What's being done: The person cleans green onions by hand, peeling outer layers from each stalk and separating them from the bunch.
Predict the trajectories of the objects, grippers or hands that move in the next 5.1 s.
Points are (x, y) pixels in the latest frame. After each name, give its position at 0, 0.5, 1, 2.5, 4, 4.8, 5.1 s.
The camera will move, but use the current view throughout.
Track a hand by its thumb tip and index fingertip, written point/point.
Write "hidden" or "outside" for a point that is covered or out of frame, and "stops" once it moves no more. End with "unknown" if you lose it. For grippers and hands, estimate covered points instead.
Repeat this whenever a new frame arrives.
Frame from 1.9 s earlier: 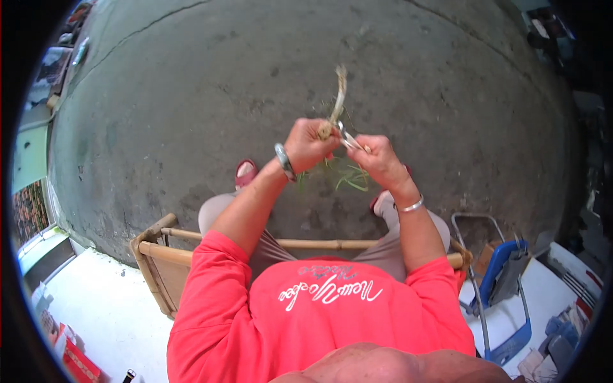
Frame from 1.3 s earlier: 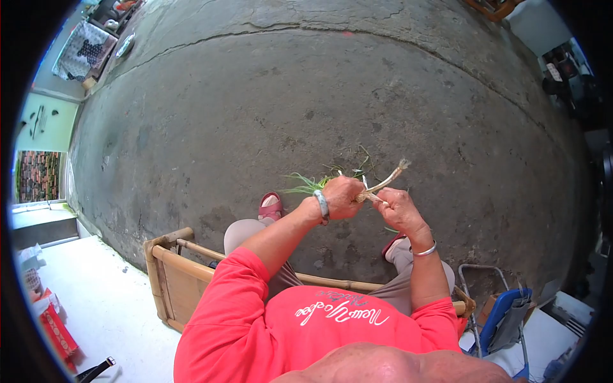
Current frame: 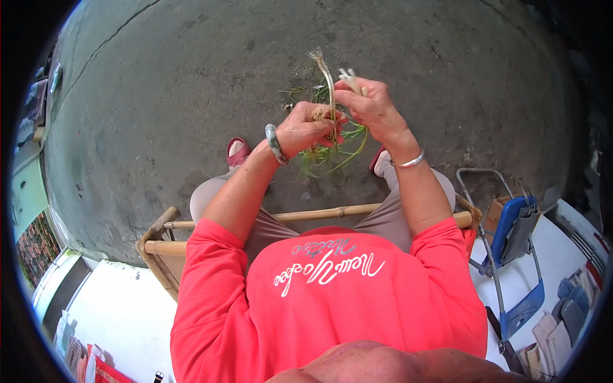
bunch of unpeeled green onions: (318, 134) (297, 101) (312, 113) (307, 133) (301, 115) (315, 119) (309, 118)
bunch of peeled green onions: (362, 98) (392, 83) (383, 87) (357, 104) (350, 108) (361, 93) (354, 101)
single green onion: (331, 98) (370, 83) (360, 89) (329, 93) (316, 81) (326, 84) (328, 84)
left hand: (334, 123)/(345, 119) (307, 95)/(308, 92) (334, 111)/(340, 107) (326, 107)/(328, 104) (332, 106)/(332, 104) (335, 112)/(337, 111) (331, 107)/(334, 105)
right hand: (340, 91)/(339, 93) (376, 71)/(377, 77) (367, 74)/(367, 81) (340, 97)/(342, 102) (336, 109)/(339, 114) (343, 87)/(347, 90) (336, 99)/(339, 106)

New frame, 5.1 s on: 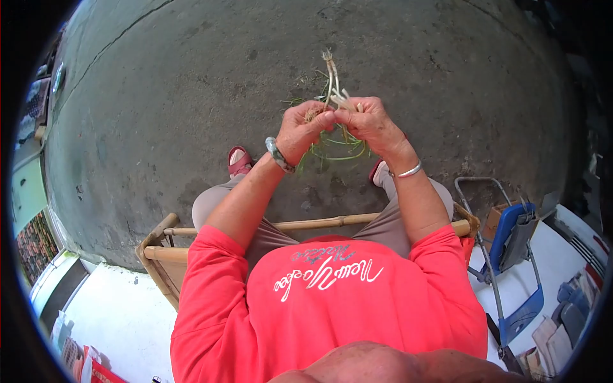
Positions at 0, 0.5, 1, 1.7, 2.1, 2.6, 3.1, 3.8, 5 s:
bunch of unpeeled green onions: (310, 129) (310, 137) (293, 125) (300, 124) (285, 123) (304, 128) (320, 151) (334, 138) (304, 140)
bunch of peeled green onions: (354, 113) (349, 118) (351, 123) (354, 118) (370, 114) (364, 120) (359, 122) (382, 104) (404, 104)
single green onion: (329, 96) (314, 102) (319, 109) (328, 110) (340, 109) (339, 123) (333, 115) (379, 86) hidden
left hand: (332, 118)/(335, 117) (318, 109)/(321, 108) (294, 89)/(297, 89) (315, 107)/(318, 95) (312, 114)/(312, 113) (323, 125)/(323, 129) (299, 103)/(309, 106) (354, 144)/(355, 140) (307, 98)/(311, 100)
right hand: (337, 111)/(340, 118) (330, 119)/(339, 130) (333, 123)/(346, 135) (336, 118)/(344, 128) (352, 112)/(361, 123) (350, 123)/(359, 132) (340, 118)/(349, 129) (381, 77)/(377, 84) (423, 69)/(414, 71)

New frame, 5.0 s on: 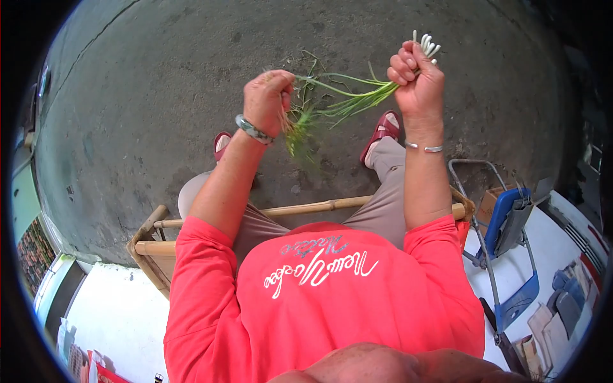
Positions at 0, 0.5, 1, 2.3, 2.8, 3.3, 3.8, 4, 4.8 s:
bunch of unpeeled green onions: (288, 123) (264, 114) (283, 127) (282, 114) (283, 113) (294, 108) (263, 116) (280, 119) (290, 122)
bunch of peeled green onions: (397, 82) (411, 84) (417, 81) (431, 88) (431, 83) (325, 105) (357, 85) (362, 80) (355, 83)
single green onion: hidden hidden hidden hidden hidden hidden (337, 75) (343, 71) (326, 90)
left hand: (291, 78)/(296, 79) (250, 64)/(257, 60) (290, 84)/(297, 87) (295, 111)/(300, 116) (256, 70)/(268, 67) (269, 70)/(285, 70) (248, 64)/(261, 66) (287, 80)/(295, 80) (317, 105)/(318, 108)
right hand: (418, 45)/(408, 47) (443, 50)/(434, 49) (449, 52)/(443, 50) (478, 67)/(476, 67) (444, 52)/(436, 54) (304, 107)/(311, 107) (341, 75)/(346, 88) (346, 68)/(346, 77) (336, 80)/(342, 88)

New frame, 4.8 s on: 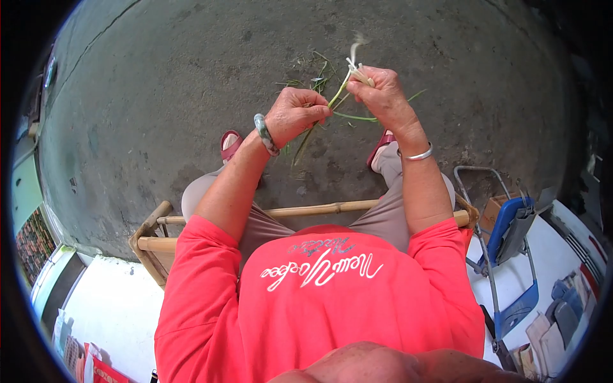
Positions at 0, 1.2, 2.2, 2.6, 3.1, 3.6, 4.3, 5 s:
bunch of unpeeled green onions: (302, 124) (304, 128) (309, 132) (309, 134) (310, 130) (310, 130) (302, 118) (295, 106)
bunch of peeled green onions: (369, 88) (389, 78) (380, 84) (395, 80) (369, 94) (360, 97) (350, 102) (362, 95)
single green onion: (339, 94) (337, 107) (343, 102) (335, 108) (331, 94) (336, 95) (328, 95) (338, 85)
left hand: (329, 108)/(331, 111) (330, 119)/(329, 125) (337, 111)/(338, 123) (332, 115)/(335, 127) (329, 100)/(339, 111) (335, 103)/(341, 112) (328, 91)/(328, 95) (257, 59)/(260, 64)
right hand: (350, 84)/(356, 92) (374, 68)/(380, 74) (366, 73)/(372, 77) (379, 67)/(385, 72) (351, 82)/(343, 76) (341, 90)/(335, 94) (336, 101)/(336, 111) (350, 87)/(358, 92)

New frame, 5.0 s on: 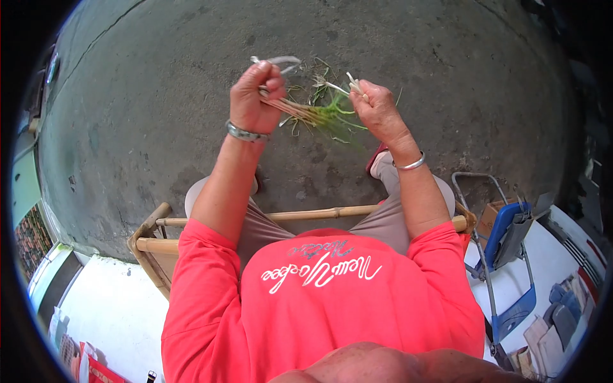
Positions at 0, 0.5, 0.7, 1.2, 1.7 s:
bunch of unpeeled green onions: (299, 111) (268, 120) (273, 121) (291, 120) (306, 117)
bunch of peeled green onions: (364, 101) (362, 107) (359, 106) (367, 91) (351, 107)
single green onion: (341, 91) (338, 106) (338, 108) (348, 76) hidden
left hand: (264, 63)/(266, 68) (319, 115)/(319, 116) (316, 116)/(314, 118) (294, 75)/(301, 78) (328, 93)/(330, 91)
right hand: (352, 93)/(360, 99) (346, 104)/(356, 106) (344, 101)/(356, 109) (356, 87)/(356, 100) (335, 106)/(336, 114)

